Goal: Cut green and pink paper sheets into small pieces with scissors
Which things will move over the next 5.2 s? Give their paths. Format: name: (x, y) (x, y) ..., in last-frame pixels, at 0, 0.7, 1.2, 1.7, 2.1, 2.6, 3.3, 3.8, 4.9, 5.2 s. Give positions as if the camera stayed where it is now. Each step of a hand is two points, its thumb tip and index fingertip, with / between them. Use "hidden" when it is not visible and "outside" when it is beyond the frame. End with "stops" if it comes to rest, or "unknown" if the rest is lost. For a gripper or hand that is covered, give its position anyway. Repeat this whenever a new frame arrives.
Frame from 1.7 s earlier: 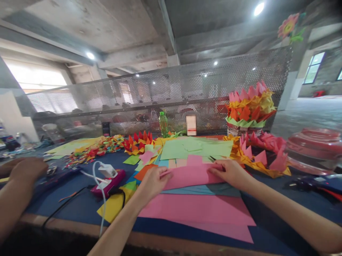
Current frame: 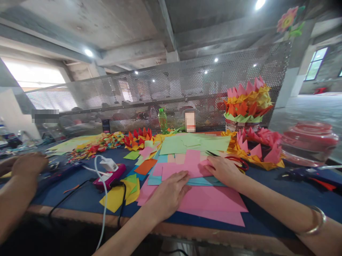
left hand: (190, 188)/(193, 175) (190, 188)/(193, 178) (190, 189)/(193, 177) (191, 188)/(193, 176) (191, 188)/(193, 176) (192, 187)/(193, 176) (190, 188)/(192, 176) (190, 188)/(192, 176) (167, 188)/(171, 180) (164, 183)/(166, 186)
right hand: (207, 164)/(209, 166) (206, 168)/(210, 151) (206, 168)/(211, 154) (206, 168)/(211, 162) (207, 166)/(208, 158) (192, 171)/(196, 162) (195, 171)/(201, 158) (208, 169)/(210, 152) (219, 167)/(211, 157) (216, 167)/(207, 159)

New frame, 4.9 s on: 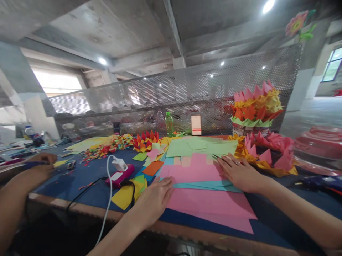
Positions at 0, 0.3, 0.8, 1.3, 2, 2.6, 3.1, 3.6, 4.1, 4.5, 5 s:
pink paper sheet: (193, 174) (194, 174) (195, 172) (195, 175) (189, 171) (183, 150) (183, 150) (188, 152) (193, 153) (197, 155) (198, 155)
scissors with yellow and red handles: (231, 163) (231, 163) (231, 163) (231, 163) (230, 166) (224, 156) (210, 165) (214, 164) (214, 163) (217, 163) (219, 164)
left hand: (174, 189)/(178, 182) (171, 184)/(173, 187) (189, 166)/(189, 165) (195, 172)/(194, 167) (194, 168)/(191, 166) (177, 146)/(181, 147) (178, 145)/(180, 145) unknown
right hand: (226, 171)/(217, 160) (223, 171)/(213, 163) (213, 176)/(211, 163) (213, 171)/(214, 169) (234, 159)/(235, 161) (224, 160)/(222, 157) (214, 161)/(209, 167) (211, 161)/(210, 166) (207, 170)/(211, 164) (207, 169)/(214, 164) (208, 167)/(216, 162)

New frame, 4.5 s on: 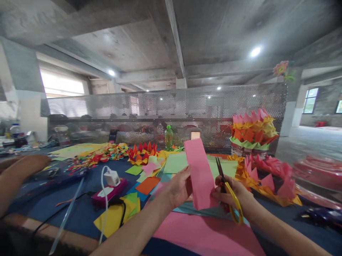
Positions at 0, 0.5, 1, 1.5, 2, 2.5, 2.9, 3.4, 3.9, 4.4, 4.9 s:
pink paper sheet: (200, 174) (201, 174) (197, 176) (195, 181) (199, 188) (202, 196) (209, 217) (207, 213) (210, 189) (209, 189) (192, 177)
scissors with yellow and red handles: (226, 186) (228, 186) (224, 189) (221, 194) (226, 188) (225, 188) (222, 193) (224, 193) (231, 182) (229, 182) (223, 190)
left hand: (194, 166)/(200, 167) (209, 187)/(208, 176) (203, 177)/(202, 173) (200, 173)/(197, 172) (206, 177)/(204, 175) (198, 165)/(195, 164) (208, 194)/(206, 194) (196, 176)/(192, 179) (188, 155)/(191, 163) (212, 179)/(210, 176) (192, 163)/(192, 166)
right hand: (211, 191)/(217, 185) (211, 189)/(218, 184) (209, 198)/(217, 190) (211, 203)/(215, 197) (208, 188)/(217, 183) (208, 188)/(216, 183) (208, 202)/(215, 194) (211, 201)/(218, 193) (216, 184)/(223, 178) (215, 186)/(221, 179) (218, 180)/(213, 194)

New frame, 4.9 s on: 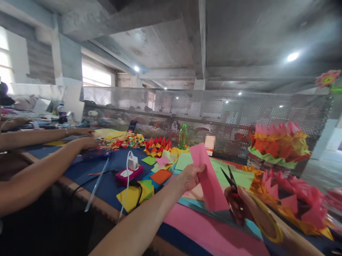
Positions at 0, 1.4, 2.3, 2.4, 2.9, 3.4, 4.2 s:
pink paper sheet: (208, 177) (207, 172) (209, 174) (208, 174) (207, 173) (206, 173) (203, 169)
scissors with yellow and red handles: (240, 197) (241, 201) (233, 195) (231, 193) (228, 198) (230, 210) (230, 201)
left hand: (210, 164)/(208, 167) (209, 161)/(208, 162) (211, 162)/(210, 165) (210, 161)/(209, 164) (210, 163)/(208, 164) (209, 161)/(207, 162) (203, 157)/(202, 158)
right hand: (236, 186)/(227, 198) (234, 194)/(230, 210) (229, 194)/(228, 191) (230, 189)/(228, 195) (235, 185)/(217, 203) (234, 187)/(225, 223) (227, 195)/(234, 224)

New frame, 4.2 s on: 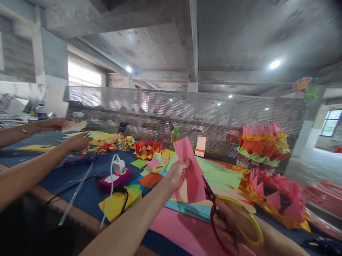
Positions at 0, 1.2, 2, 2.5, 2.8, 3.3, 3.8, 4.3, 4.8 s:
pink paper sheet: (191, 171) (192, 169) (199, 176) (201, 179) (201, 178) (202, 178) (202, 180) (203, 182) (205, 186)
scissors with yellow and red handles: (216, 202) (219, 199) (222, 197) stops
left hand: (192, 159)/(191, 160) (193, 158)/(192, 160) (197, 163)/(198, 164) (202, 167)/(202, 169) (202, 167)/(202, 169) (202, 167)/(201, 170) (201, 167)/(201, 169) (202, 169)/(203, 171) (206, 173)/(206, 176)
right hand: (214, 196)/(221, 226) (216, 203)/(218, 201) (219, 194)/(220, 215) (221, 198)/(221, 220) (221, 199)/(224, 224) (221, 198)/(228, 229) (219, 198)/(230, 231) (219, 199)/(225, 225) (222, 200)/(224, 220)

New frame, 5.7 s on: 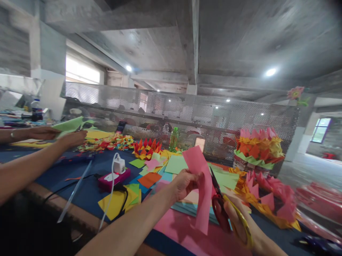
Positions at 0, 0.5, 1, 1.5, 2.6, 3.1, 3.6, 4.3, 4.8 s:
pink paper sheet: (205, 186) (206, 189) (203, 189) (204, 189) (206, 195) (206, 197) (208, 200) (206, 202) (207, 203)
left hand: (206, 175)/(204, 177) (209, 181)/(205, 180) (203, 170)/(204, 169) (202, 168)/(202, 171) (204, 172)/(203, 175) (205, 175)/(204, 179) (209, 181)/(207, 181) (203, 171)/(204, 173) (205, 173)/(204, 175)
right hand: (222, 200)/(222, 218) (223, 200)/(223, 218) (222, 199)/(224, 221) (223, 200)/(224, 220) (221, 200)/(225, 224) (225, 202)/(224, 220) (224, 199)/(227, 222) (222, 198)/(225, 221) (223, 198)/(227, 225)

